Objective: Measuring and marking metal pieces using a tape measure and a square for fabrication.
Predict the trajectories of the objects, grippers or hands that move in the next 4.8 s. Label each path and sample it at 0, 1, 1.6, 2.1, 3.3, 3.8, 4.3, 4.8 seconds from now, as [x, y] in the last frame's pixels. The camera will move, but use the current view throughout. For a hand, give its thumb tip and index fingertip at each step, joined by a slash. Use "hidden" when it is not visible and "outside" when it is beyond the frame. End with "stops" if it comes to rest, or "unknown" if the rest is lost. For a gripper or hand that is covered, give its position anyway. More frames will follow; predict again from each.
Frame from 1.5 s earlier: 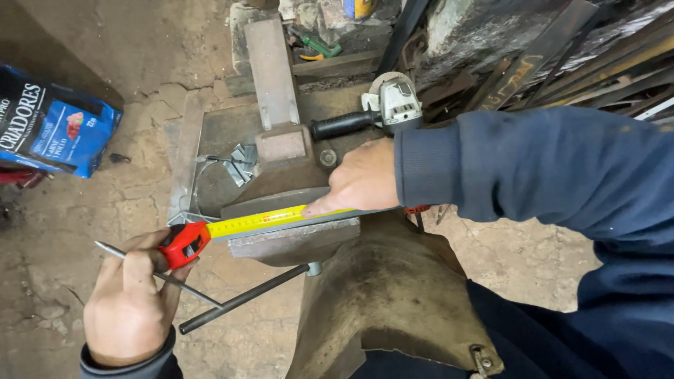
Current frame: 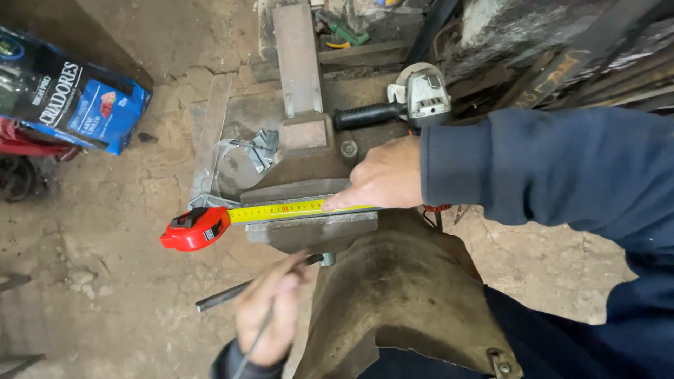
thin metal scriber rod: [258, 335] [327, 280] [336, 278] [341, 261] [326, 279] [337, 272] [304, 306] [294, 323]
left hand: [292, 278]/[297, 255] [360, 234]/[355, 223] [364, 232]/[361, 217] [367, 222]/[355, 223] [365, 230]/[360, 218] [369, 225]/[358, 226] [346, 260]/[343, 248] [336, 296]/[336, 284]
right hand: [354, 204]/[325, 211] [364, 196]/[325, 213] [361, 197]/[325, 213] [365, 198]/[320, 208] [363, 202]/[325, 212] [369, 200]/[321, 211] [367, 200]/[320, 214] [374, 192]/[323, 207]

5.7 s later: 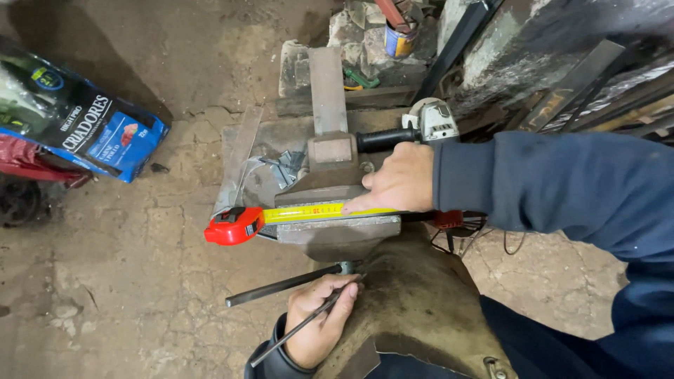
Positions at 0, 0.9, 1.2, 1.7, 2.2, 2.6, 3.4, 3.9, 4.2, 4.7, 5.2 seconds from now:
red tape measure with yellow blade: [234, 225] [244, 224] [248, 220] [249, 221] [248, 222] [246, 221] stops
thin metal scriber rod: [302, 324] [313, 292] [320, 280] [323, 276] [323, 276] [336, 275] [319, 277] [320, 278] [332, 277] [317, 278] [289, 323]
left hand: [354, 289]/[355, 278] [343, 254]/[340, 241] [351, 240]/[348, 231] [355, 233]/[353, 225] [355, 233]/[352, 222] [360, 227]/[355, 220] [353, 234]/[351, 221] [355, 233]/[353, 220] [359, 230]/[354, 221] [357, 236]/[353, 229] [321, 275]/[317, 261]

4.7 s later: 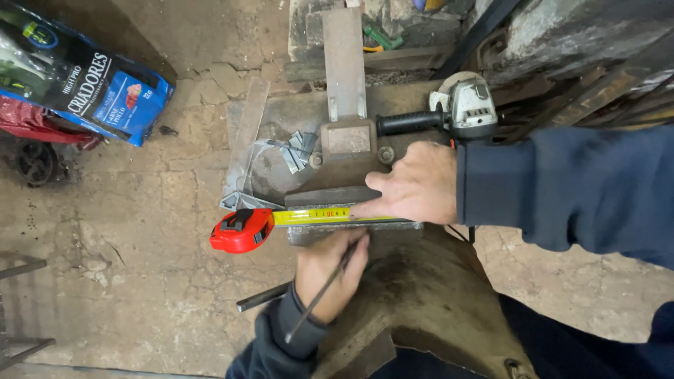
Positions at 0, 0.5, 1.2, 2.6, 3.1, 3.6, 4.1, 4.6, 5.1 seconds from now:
red tape measure with yellow blade: [242, 231] [240, 230] [247, 226] [231, 234] [234, 231] [233, 231] [228, 229] [252, 230] [250, 231]
thin metal scriber rod: [322, 291] [293, 341] [270, 338] [224, 263] [227, 259] [227, 259] [222, 259] [231, 261] [206, 291]
left hand: [366, 244]/[363, 236] [327, 288]/[322, 274] [281, 284]/[280, 268] [222, 243]/[222, 221] [223, 243]/[223, 216] [222, 249]/[221, 218] [216, 247]/[216, 219] [224, 249]/[225, 218] [233, 273]/[201, 243]
right hand: [393, 206]/[345, 212] [391, 200]/[341, 213] [387, 193]/[337, 211] [370, 203]/[329, 204] [374, 207]/[331, 207] [392, 214]/[336, 217] [397, 215]/[340, 217] [395, 212]/[336, 218] [399, 209]/[340, 218]

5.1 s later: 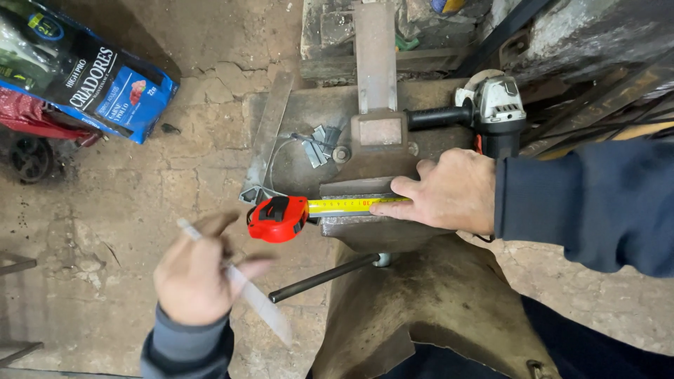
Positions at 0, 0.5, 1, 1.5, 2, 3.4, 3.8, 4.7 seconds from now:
red tape measure with yellow blade: [278, 219] [281, 220] [280, 219] [283, 218] [284, 218] [281, 217] [280, 215] [293, 220]
thin metal scriber rod: [236, 278] [316, 295] [324, 282] [328, 277] [330, 277] [330, 278] [336, 283] [280, 249]
left hand: [262, 261]/[232, 229] [355, 255]/[349, 241] [356, 235]/[349, 225] [359, 233]/[353, 222] [359, 232]/[354, 220] [360, 228]/[355, 219] [363, 229]/[357, 222] [302, 236]/[283, 212]

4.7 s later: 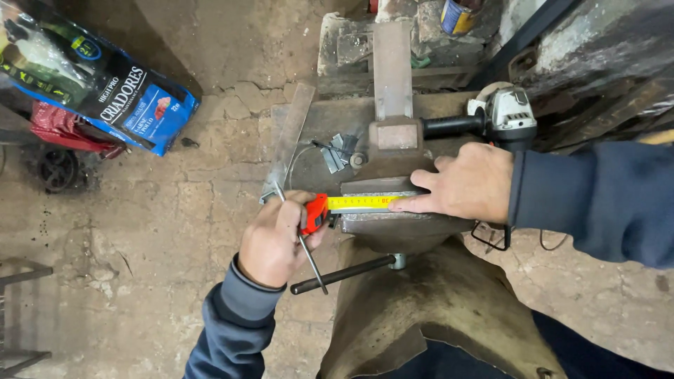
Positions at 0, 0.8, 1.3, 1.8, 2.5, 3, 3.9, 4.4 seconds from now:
red tape measure with yellow blade: [314, 214] [268, 212] [268, 210] [315, 208] [307, 209] stops
thin metal scriber rod: [301, 239] [251, 233] [247, 230] [288, 228] [286, 286] [306, 274] [308, 270] [303, 285]
left hand: [321, 228]/[306, 203] [272, 227]/[249, 207] [270, 226]/[248, 200] [313, 227]/[288, 209] [315, 254]/[312, 237] [327, 245]/[325, 227] [329, 242]/[326, 225] [327, 248]/[323, 239]
right hand: [442, 188]/[382, 207] [393, 206]/[364, 199] [378, 207]/[338, 202] [372, 203]/[340, 203] [373, 198]/[339, 200] [372, 203]/[346, 201] stops

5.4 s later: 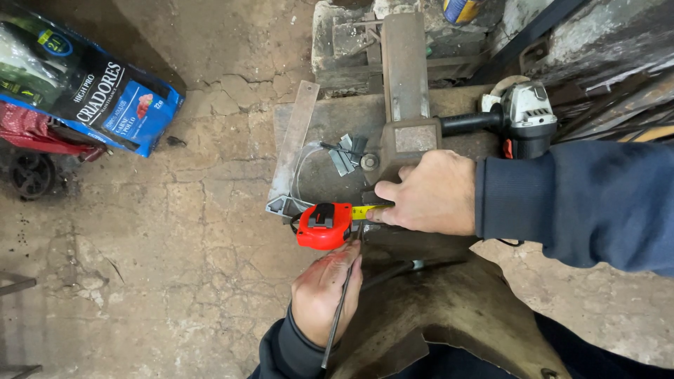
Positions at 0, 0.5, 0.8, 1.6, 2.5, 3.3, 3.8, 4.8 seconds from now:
red tape measure with yellow blade: [323, 225] [324, 221] [328, 215] [313, 266] [301, 161] stops
thin metal scriber rod: [343, 295] [339, 317] [301, 236] [287, 327] hidden [180, 174] [122, 183] hidden
metal try square: [293, 148] [293, 148] [293, 148] [293, 148] [293, 148] [222, 135] [189, 185] [566, 246]
left hand: [359, 260]/[357, 245] [360, 272]/[358, 262] [335, 247]/[307, 230] [329, 325]/[288, 309] [245, 137]/[220, 119] [206, 177]/[192, 169] [96, 214]/[95, 224] [524, 343]/[516, 325]
right hand: [405, 215]/[368, 218] [398, 216]/[367, 216] [394, 216]/[362, 216] [421, 370]/[397, 356] [299, 246]/[313, 226] [254, 219]/[273, 181] [174, 322]/[173, 278] [566, 362]/[615, 335]

